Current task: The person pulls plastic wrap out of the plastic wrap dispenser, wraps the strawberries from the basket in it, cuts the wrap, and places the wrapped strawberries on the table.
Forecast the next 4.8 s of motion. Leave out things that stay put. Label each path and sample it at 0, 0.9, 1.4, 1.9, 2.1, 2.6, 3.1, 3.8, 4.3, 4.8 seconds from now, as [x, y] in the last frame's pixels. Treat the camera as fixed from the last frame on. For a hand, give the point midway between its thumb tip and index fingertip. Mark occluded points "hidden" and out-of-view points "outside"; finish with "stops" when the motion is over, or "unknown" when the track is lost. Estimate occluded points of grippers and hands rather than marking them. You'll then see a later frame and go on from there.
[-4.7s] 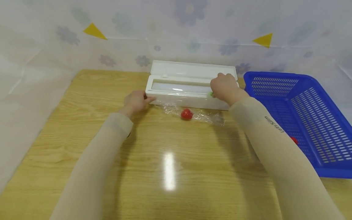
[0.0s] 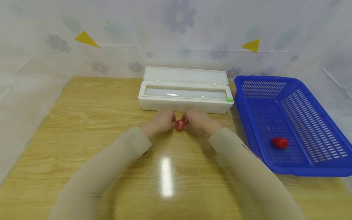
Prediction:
red strawberry: [181, 125] [186, 106] [182, 101] [182, 102] [183, 101] [186, 104] [184, 105] [185, 108] [188, 108] [148, 99]
clear plastic wrap sheet: [181, 125] [187, 111] [185, 113] [183, 105] [184, 105] [186, 106] [184, 105] [185, 106] [188, 106] [147, 98]
left hand: [176, 123] [185, 101] [181, 95] [180, 98] [180, 98] [182, 97] [184, 100] [186, 102] [186, 104] [146, 97]
right hand: [186, 126] [190, 109] [188, 108] [188, 109] [191, 106] [192, 101] [188, 102] [187, 103] [189, 102] [198, 100]

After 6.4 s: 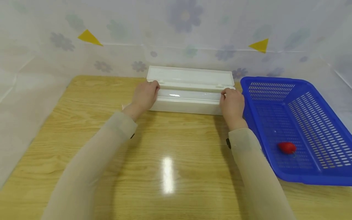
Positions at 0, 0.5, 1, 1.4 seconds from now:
clear plastic wrap sheet: [190, 95] [191, 94] [192, 93] [193, 86]
left hand: [160, 89] [161, 90] [159, 89] [155, 80]
right hand: [225, 94] [226, 90] [230, 86] [237, 81]

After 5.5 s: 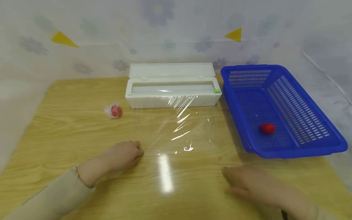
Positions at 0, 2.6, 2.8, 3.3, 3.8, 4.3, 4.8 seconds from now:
red strawberry: [268, 128] [268, 123] [265, 107] [184, 124] [173, 128] [173, 129] [172, 131]
left hand: [140, 158] [140, 159] [140, 159] [140, 159] [140, 160] [140, 159] [143, 150]
right hand: [230, 176] [274, 128] [264, 114] [187, 125] [175, 130] [175, 131] [173, 135]

